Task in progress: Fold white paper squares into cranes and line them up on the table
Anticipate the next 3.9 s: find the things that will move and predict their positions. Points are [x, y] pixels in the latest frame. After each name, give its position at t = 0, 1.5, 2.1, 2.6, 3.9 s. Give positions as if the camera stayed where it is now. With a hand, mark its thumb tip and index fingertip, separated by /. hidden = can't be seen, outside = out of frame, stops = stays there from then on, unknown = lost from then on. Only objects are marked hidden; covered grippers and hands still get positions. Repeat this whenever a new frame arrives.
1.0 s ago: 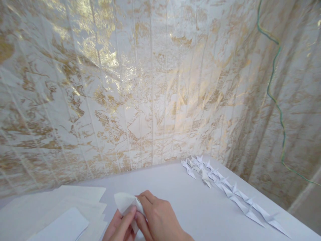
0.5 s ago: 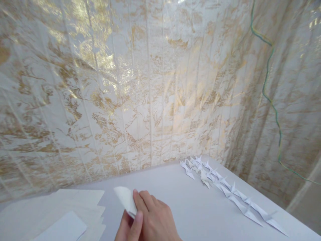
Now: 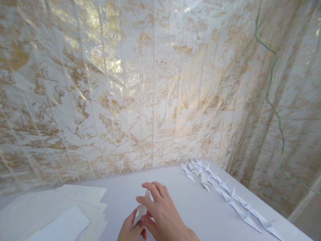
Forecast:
white paper square being folded: [143, 208] [150, 220] [149, 230] [147, 233] [149, 234]
left hand: [152, 213]/[149, 216] [153, 221]/[156, 215] [148, 216]/[149, 223] [147, 215]/[146, 226] [147, 228]/[154, 226]
right hand: [146, 214]/[137, 200] [152, 216]/[151, 221] [151, 214]/[148, 211] [150, 219]/[146, 213] outside/[143, 214]

